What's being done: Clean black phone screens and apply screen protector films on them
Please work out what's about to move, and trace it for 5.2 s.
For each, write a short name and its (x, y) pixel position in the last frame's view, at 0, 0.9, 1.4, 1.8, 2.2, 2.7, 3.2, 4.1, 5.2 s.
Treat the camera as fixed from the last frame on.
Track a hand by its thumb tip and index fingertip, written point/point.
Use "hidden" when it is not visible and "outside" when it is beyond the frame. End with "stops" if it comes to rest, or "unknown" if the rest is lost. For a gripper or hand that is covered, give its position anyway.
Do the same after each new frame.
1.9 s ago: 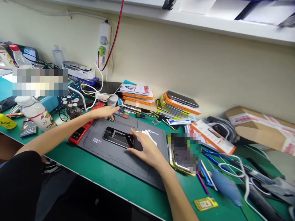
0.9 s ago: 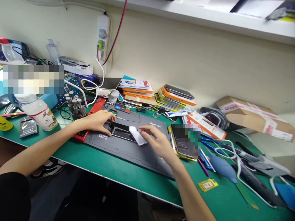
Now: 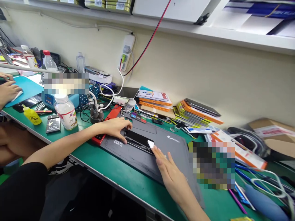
white cleaning cloth: (151, 145) (162, 162) (170, 156) (155, 146) (152, 145) (149, 137) (146, 135) (148, 135) (150, 145)
left hand: (127, 143)/(130, 130) (126, 142)/(130, 130) (126, 141)/(127, 129) (127, 140)/(127, 128) (130, 139)/(129, 126) (130, 140)/(128, 126) (128, 139)/(128, 126) (132, 117)/(130, 122) (131, 117)/(125, 123)
right hand: (155, 159)/(151, 145) (169, 163)/(171, 151) (174, 157)/(175, 158) (151, 148)/(153, 144) (153, 154)/(150, 143) (148, 148)/(148, 136) (141, 146)/(148, 136) (143, 146)/(148, 134) (145, 158)/(151, 141)

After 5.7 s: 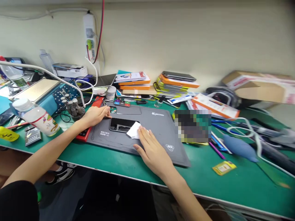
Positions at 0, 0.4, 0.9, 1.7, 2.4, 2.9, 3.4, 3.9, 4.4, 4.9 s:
white cleaning cloth: (134, 130) (133, 124) (124, 129) (112, 128) (105, 121) (111, 126) (131, 131) (132, 129) (140, 135) (157, 120)
left hand: (109, 108)/(107, 116) (108, 107)/(107, 114) (109, 108)/(109, 117) (106, 108)/(102, 118) (105, 106)/(100, 117) (106, 107)/(101, 117) (107, 108)/(104, 118) (108, 108)/(103, 118) (107, 108)/(102, 118) (106, 106)/(97, 116)
right hand: (134, 146)/(136, 127) (132, 137)/(135, 123) (117, 141)/(126, 125) (106, 142)/(115, 125) (97, 134)/(109, 119) (105, 138)/(115, 123) (127, 142)/(135, 127) (128, 144)/(137, 128) (152, 135)/(145, 133) (167, 118)/(163, 111)

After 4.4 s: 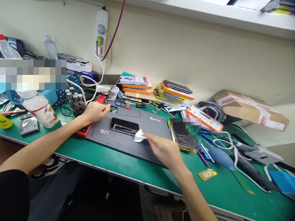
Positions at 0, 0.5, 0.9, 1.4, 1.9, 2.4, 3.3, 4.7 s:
white cleaning cloth: (139, 136) (161, 124) (168, 126) stops
clear screen protector with black border: (128, 112) (128, 112) (128, 112) (130, 111) (131, 105) (121, 109) (130, 110) (135, 113)
left hand: (110, 106)/(103, 115) (110, 104)/(100, 113) (109, 101)/(108, 110) (117, 105)/(118, 105) (120, 98)/(120, 94) (112, 95)/(116, 99) (115, 94)/(124, 94) (120, 104)/(126, 103)
right hand: (150, 138)/(143, 135) (164, 124)/(161, 117) (154, 107)/(147, 108) (156, 108)/(144, 106) (160, 107)/(145, 106) (158, 107)/(145, 105) (156, 107)/(136, 115) (154, 118)/(144, 111)

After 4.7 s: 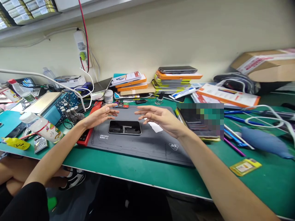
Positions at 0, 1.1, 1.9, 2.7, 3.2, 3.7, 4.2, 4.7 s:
clear screen protector with black border: (126, 114) (126, 127) stops
left hand: (110, 108)/(118, 105) (110, 133)/(117, 118) (110, 133)/(118, 119) (111, 132)/(118, 119) stops
right hand: (144, 114)/(137, 109) (137, 133)/(132, 120) (136, 135)/(131, 123) stops

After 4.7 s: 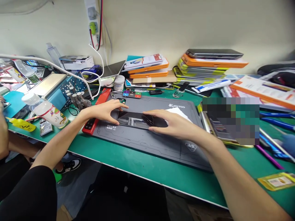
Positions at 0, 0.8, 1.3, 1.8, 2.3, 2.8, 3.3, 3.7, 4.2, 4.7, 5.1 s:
left hand: (119, 124)/(129, 108) (119, 125)/(130, 107) (119, 124)/(129, 106) (120, 124)/(130, 106) (120, 125)/(130, 107) (121, 125)/(130, 107) (121, 125)/(129, 107) (119, 125)/(129, 107) (120, 113)/(126, 108) (125, 118)/(127, 112) (121, 117)/(128, 110)

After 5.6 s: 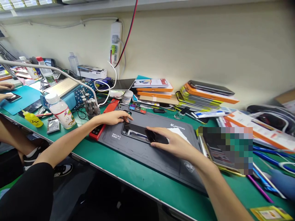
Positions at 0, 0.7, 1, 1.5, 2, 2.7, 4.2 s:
white cleaning cloth: (177, 133) (177, 133) (177, 133) (177, 133) (177, 133) (177, 133) (171, 139)
clear screen protector with black border: (138, 133) (135, 135) (133, 135) (135, 134) (136, 135) (133, 135) (130, 135)
left hand: (123, 120)/(133, 121) (127, 128)/(133, 123) (126, 130)/(134, 124) (126, 135)/(135, 123) (127, 135)/(132, 125) (128, 136)/(132, 126) (130, 133)/(132, 128)
right hand: (151, 142)/(146, 128) (150, 143)/(146, 130) (150, 143)/(146, 130) (150, 143)/(146, 129) (151, 143)/(147, 129) (154, 138)/(149, 128) (168, 137)/(165, 134)

